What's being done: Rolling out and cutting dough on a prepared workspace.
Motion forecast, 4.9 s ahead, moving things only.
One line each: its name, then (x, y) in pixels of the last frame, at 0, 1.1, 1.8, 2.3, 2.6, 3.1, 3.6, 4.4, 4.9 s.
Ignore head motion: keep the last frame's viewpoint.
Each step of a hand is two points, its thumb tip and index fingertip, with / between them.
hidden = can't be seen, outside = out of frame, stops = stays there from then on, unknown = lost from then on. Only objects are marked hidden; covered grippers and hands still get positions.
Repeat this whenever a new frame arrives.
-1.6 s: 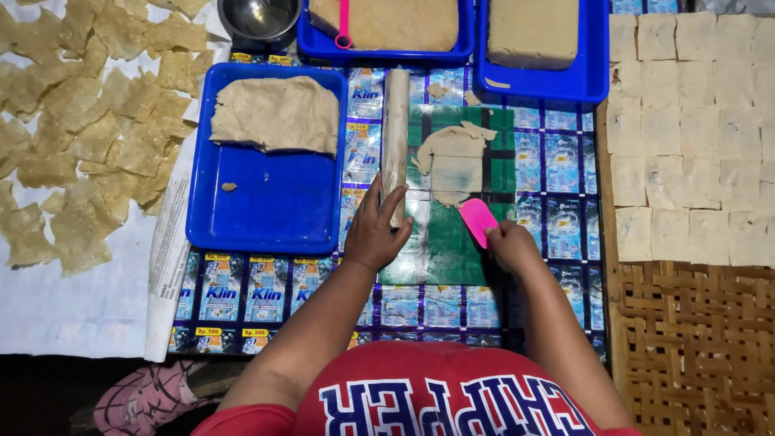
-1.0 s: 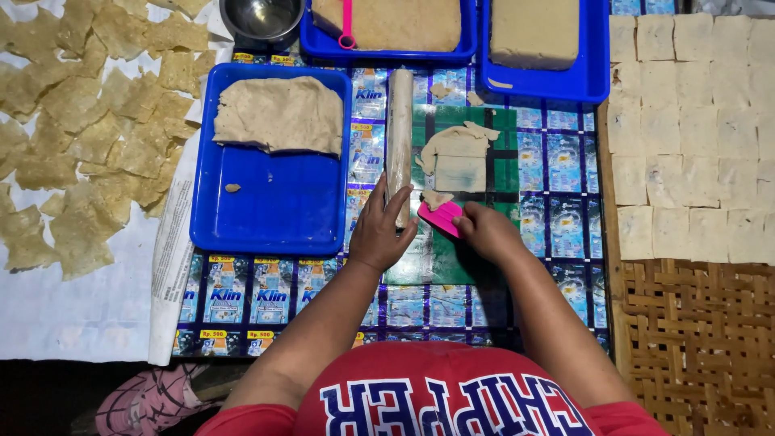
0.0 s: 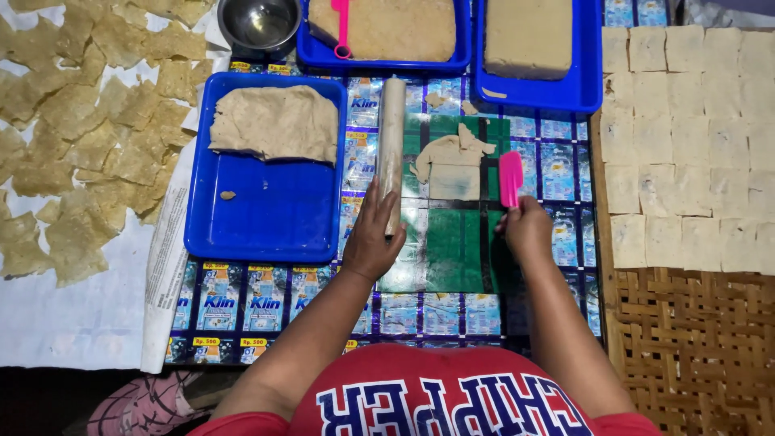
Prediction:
pink spatula: (512, 185) (479, 184) (482, 193) (491, 194) (491, 194) (491, 194) (491, 194) hidden hidden
thin dough square: (454, 182) (460, 170) (447, 172) (449, 175) (478, 207) (591, 272) (758, 315) outside outside
left hand: (402, 223)/(397, 192) (448, 152)/(458, 164) (443, 159)/(441, 157) (446, 177)/(450, 172) (474, 188)/(479, 184) (576, 243)/(578, 239) (758, 281)/(753, 277) outside outside
right hand: (511, 210)/(506, 209) (481, 204)/(485, 202) (487, 232)/(495, 205) (476, 201)/(462, 192) (515, 202)/(489, 198) (640, 292)/(616, 279) outside outside outside

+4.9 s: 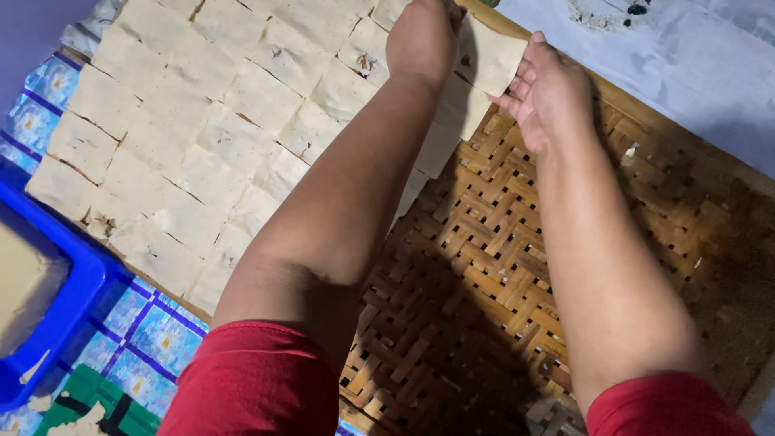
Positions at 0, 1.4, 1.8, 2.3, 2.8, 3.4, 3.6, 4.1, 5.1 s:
dough trimmings: (80, 425) (80, 425) (80, 425) outside outside outside outside stops
left hand: (458, 23)/(452, 33) outside outside outside outside outside outside outside outside
right hand: (540, 39)/(518, 48) outside outside outside outside outside outside outside outside

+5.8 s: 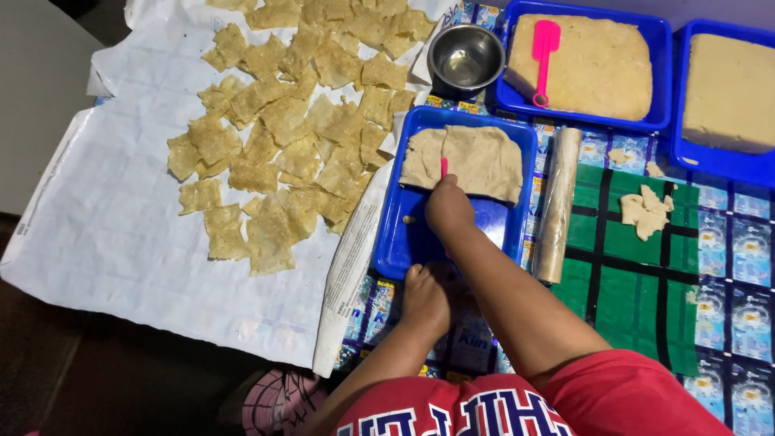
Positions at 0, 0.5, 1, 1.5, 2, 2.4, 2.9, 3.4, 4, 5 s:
pink spatula: (444, 168) (439, 222) (417, 212) (605, 232) (690, 217) (700, 187) (731, 251) outside stops
rolling pin: (557, 206) (557, 206) (557, 206) (557, 206) (557, 206) (557, 206) (560, 195) (660, 210) (643, 193) (655, 210)
slab of dough: (421, 159) (421, 159) (425, 155) (603, 181) (667, 194) (669, 198) (752, 188) stops
left hand: (453, 289)/(450, 294) (455, 303)/(451, 303) (452, 314)/(447, 312) (474, 312)/(469, 299) (481, 306)/(478, 293) (566, 288)/(571, 274) (554, 247)/(536, 212) (597, 245)/(621, 205) (625, 167)/(603, 172) (626, 166)/(621, 125)
right hand: (441, 193)/(444, 192) (432, 225)/(428, 238) (421, 199)/(417, 197) (604, 224)/(622, 252) (676, 208)/(677, 218) (706, 193)/(696, 193) (716, 289)/(710, 250) outside (685, 173)/(689, 184) (697, 174)/(719, 140)

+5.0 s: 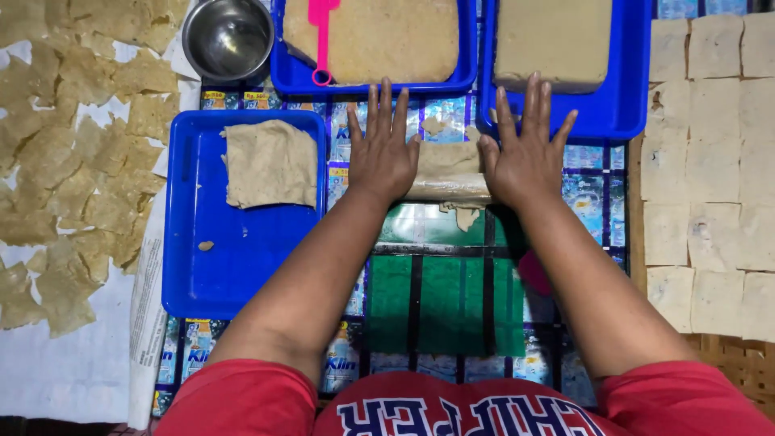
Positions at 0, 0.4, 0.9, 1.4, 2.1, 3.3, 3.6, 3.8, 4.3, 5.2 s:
rolling pin: (446, 187) (435, 204) (437, 242) (471, 268) (483, 211) (419, 209) (417, 226) (414, 238) (411, 291) (407, 244)
left hand: (416, 137)/(398, 90) (402, 179)/(400, 144) (403, 250)/(402, 221) (477, 209)/(496, 174) (459, 145)/(453, 103) (391, 161)/(379, 114) (390, 196)/(384, 157) (389, 217)/(383, 183) (389, 277)/(383, 243) (399, 190)/(388, 152)
right hand: (484, 135)/(505, 89) (472, 180)/(485, 141) (467, 260)/(481, 214) (478, 302)/(506, 273) (526, 247)/(535, 209) (459, 144)/(473, 102) (455, 186)/(459, 148) (446, 216)/(450, 181) (448, 320)/(452, 280) (427, 227)/(438, 191)

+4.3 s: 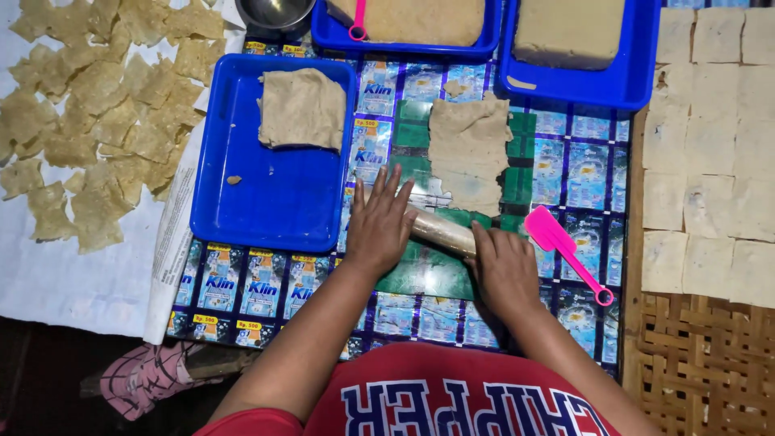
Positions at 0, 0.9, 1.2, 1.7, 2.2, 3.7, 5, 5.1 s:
rolling pin: (436, 229) (434, 183) (437, 207) (475, 180) (476, 157) (433, 219) (450, 208) (487, 205)
left hand: (417, 212)/(412, 180) (430, 129)/(421, 91) (430, 150)/(430, 117) (457, 154)/(452, 137) (443, 130)/(438, 98) (429, 245)/(406, 215) (430, 195)/(446, 172) (471, 194)/(486, 173)
right hand: (467, 262)/(475, 222) (456, 165)/(469, 131) (458, 243)/(466, 201) (506, 211)/(507, 168) (518, 139)/(526, 143) (447, 169)/(459, 173) (464, 251)/(481, 213) (484, 261)/(513, 227)

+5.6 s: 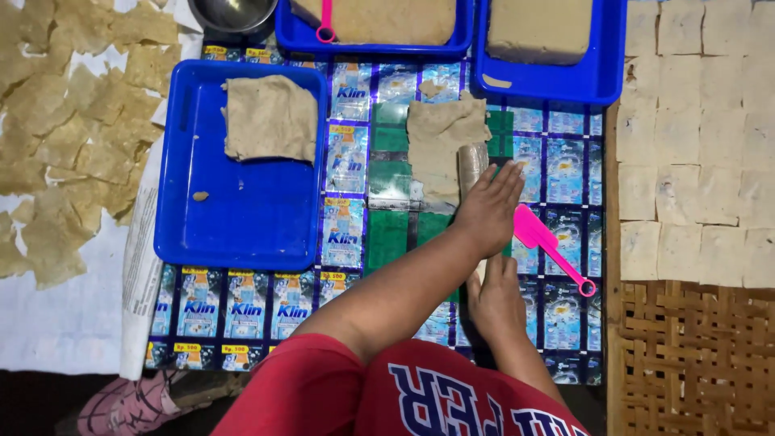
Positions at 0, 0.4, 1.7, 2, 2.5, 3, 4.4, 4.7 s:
rolling pin: (475, 216) (467, 225) (454, 217) (490, 216) (512, 218) (466, 156) (463, 153) (456, 181)
left hand: (513, 210)/(523, 180) (502, 200)/(506, 180) (461, 179)/(486, 154) (524, 167)/(543, 140) (573, 159)/(579, 131) (438, 131)/(430, 109) (440, 129)/(423, 99) (425, 185)/(420, 156)
right hand: (469, 277)/(489, 253) (470, 267)/(483, 246) (440, 259)/(459, 218) (475, 257)/(509, 221) (486, 261)/(522, 239) (489, 176)/(493, 139) (486, 150)/(508, 111) (492, 199)/(496, 167)

